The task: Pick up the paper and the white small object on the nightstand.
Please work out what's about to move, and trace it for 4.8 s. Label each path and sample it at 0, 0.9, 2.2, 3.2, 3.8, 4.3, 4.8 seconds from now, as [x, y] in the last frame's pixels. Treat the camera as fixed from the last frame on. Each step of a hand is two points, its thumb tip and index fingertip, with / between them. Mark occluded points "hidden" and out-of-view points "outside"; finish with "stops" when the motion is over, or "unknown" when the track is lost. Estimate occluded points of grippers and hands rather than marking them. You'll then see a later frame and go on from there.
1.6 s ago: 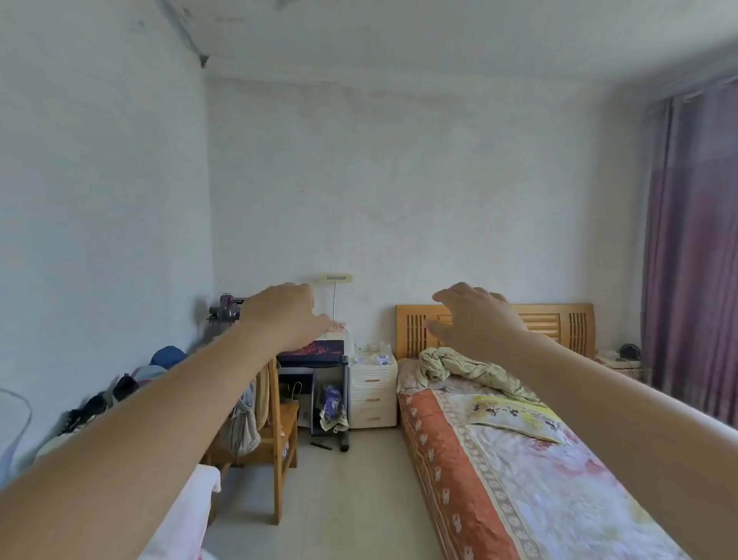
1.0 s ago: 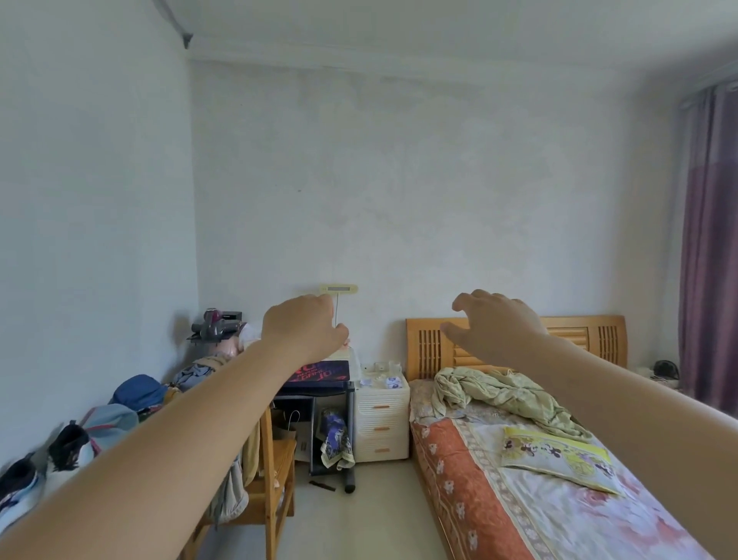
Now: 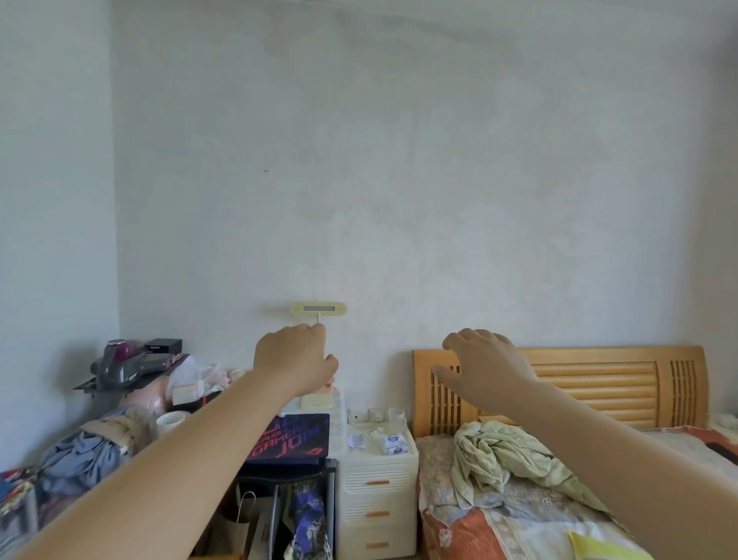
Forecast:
printed paper receipt: [355, 441] [355, 441] [355, 441] [357, 441] [362, 424] [360, 429] [360, 414]
small crumpled white tissue: hidden [378, 428] [378, 428] [378, 428] [378, 428] [375, 431] [374, 407]
left hand: [330, 347]/[318, 339] [372, 345]/[366, 344] [362, 401]/[360, 404] [353, 435]/[347, 437] [355, 419]/[357, 422] [353, 424]/[354, 427] [355, 409]/[356, 411]
right hand: [431, 360]/[443, 342] [416, 347]/[421, 341] [383, 402]/[386, 404] [384, 430]/[379, 423] [386, 424]/[380, 421] [375, 431]/[377, 430] [374, 406]/[374, 407]

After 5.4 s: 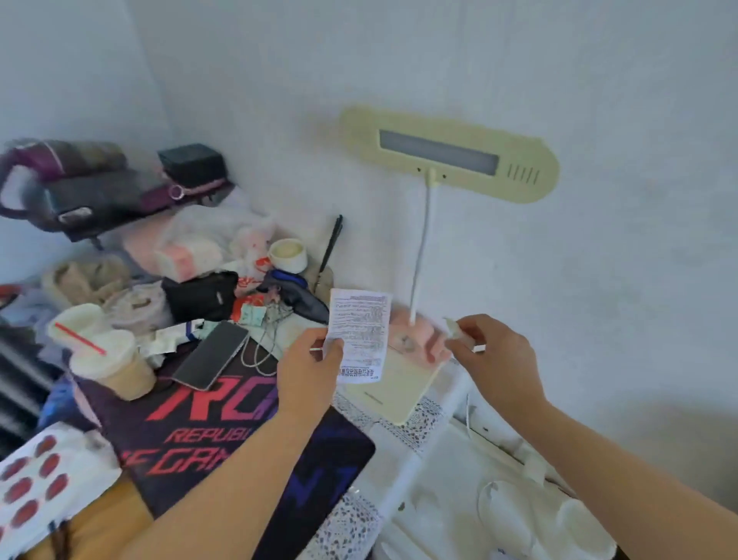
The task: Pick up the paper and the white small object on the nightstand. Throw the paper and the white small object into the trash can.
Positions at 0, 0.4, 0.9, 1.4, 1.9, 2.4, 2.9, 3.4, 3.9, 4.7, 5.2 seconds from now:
printed paper receipt: [357, 336] outside hidden hidden hidden hidden hidden hidden hidden hidden hidden
small crumpled white tissue: [458, 334] outside hidden hidden hidden hidden hidden hidden hidden hidden hidden
left hand: [337, 338]/[340, 336] outside unknown
right hand: [451, 342]/[456, 330] [75, 388]/[98, 355] unknown

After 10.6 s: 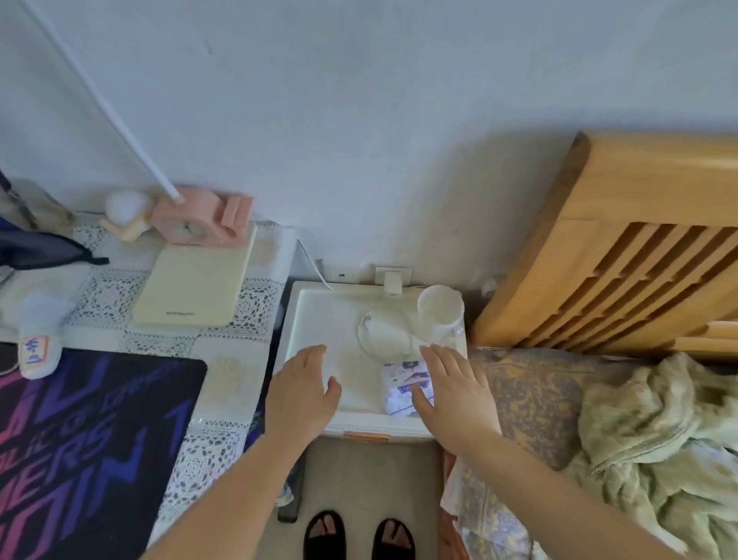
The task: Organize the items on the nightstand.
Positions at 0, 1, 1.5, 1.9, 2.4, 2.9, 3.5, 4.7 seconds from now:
small translucent plastic lid: hidden [314, 376] [338, 359] [342, 315] [230, 270] [123, 287] [118, 262] [122, 254]
left hand: [333, 373]/[321, 341] [305, 385]/[289, 364] [323, 395]/[304, 372] [324, 341]/[305, 314] [220, 300]/[216, 267] [110, 323]/[96, 295] [125, 315]/[105, 297] [290, 299]/[271, 272]
right hand: [413, 379]/[424, 341] [320, 383]/[318, 358] [344, 362]/[343, 340] [348, 327]/[345, 300] [243, 282]/[233, 253] [133, 295]/[129, 270] [130, 276]/[131, 249] [348, 298]/[356, 274]

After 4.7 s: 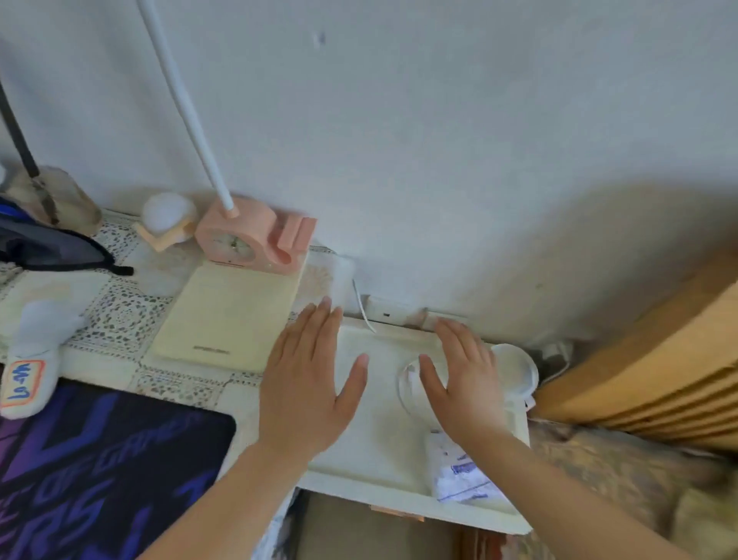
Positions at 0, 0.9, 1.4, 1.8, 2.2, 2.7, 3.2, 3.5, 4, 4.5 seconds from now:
translucent plastic cup with handle: [513, 374] [513, 374] [506, 375] [506, 377] [491, 359] [365, 290] [124, 276] [90, 277] [82, 277] [76, 278]
left hand: [361, 353]/[335, 312] [468, 408]/[457, 362] [471, 407]/[463, 364] [469, 413]/[473, 371] [436, 396]/[434, 358] [323, 360]/[338, 312] [115, 363]/[125, 311] [89, 362]/[86, 316] [102, 350]/[103, 300] [128, 355]/[86, 292]
right hand: [425, 355]/[431, 325] [505, 422]/[530, 391] [489, 405]/[513, 377] [495, 405]/[516, 376] [478, 397]/[504, 354] [354, 343]/[378, 284] [130, 338]/[155, 271] [100, 333]/[123, 278] [108, 330]/[125, 287] [99, 330]/[123, 274]

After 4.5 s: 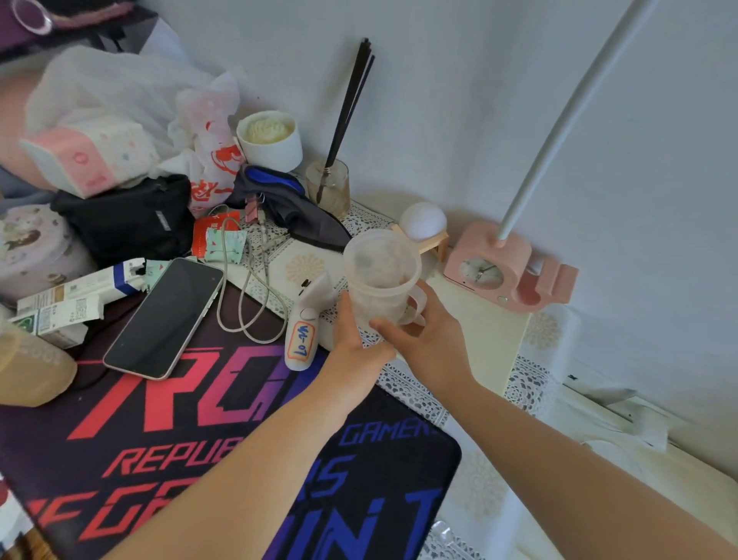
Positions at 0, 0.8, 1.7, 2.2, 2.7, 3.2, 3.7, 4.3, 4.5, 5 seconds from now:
translucent plastic cup with handle: [382, 275] [418, 290] hidden hidden hidden hidden hidden hidden hidden hidden
white charging cable: [600, 469] [600, 469] [588, 452] [627, 470] [618, 471] [620, 471] [621, 471] [637, 484] stops
left hand: [395, 353]/[361, 281] [649, 477]/[652, 422] [561, 449]/[559, 410] [633, 423]/[622, 404] [654, 430]/[644, 432] [650, 432]/[643, 431] [648, 429]/[648, 435] [618, 557]/[606, 519] outside/[622, 536] outside/[617, 520]
right hand: [374, 321]/[397, 275] [700, 505]/[729, 474] [588, 457]/[595, 454] [651, 468]/[651, 461] [652, 454]/[656, 452] [656, 452]/[669, 456] [654, 446]/[666, 452] outside outside outside

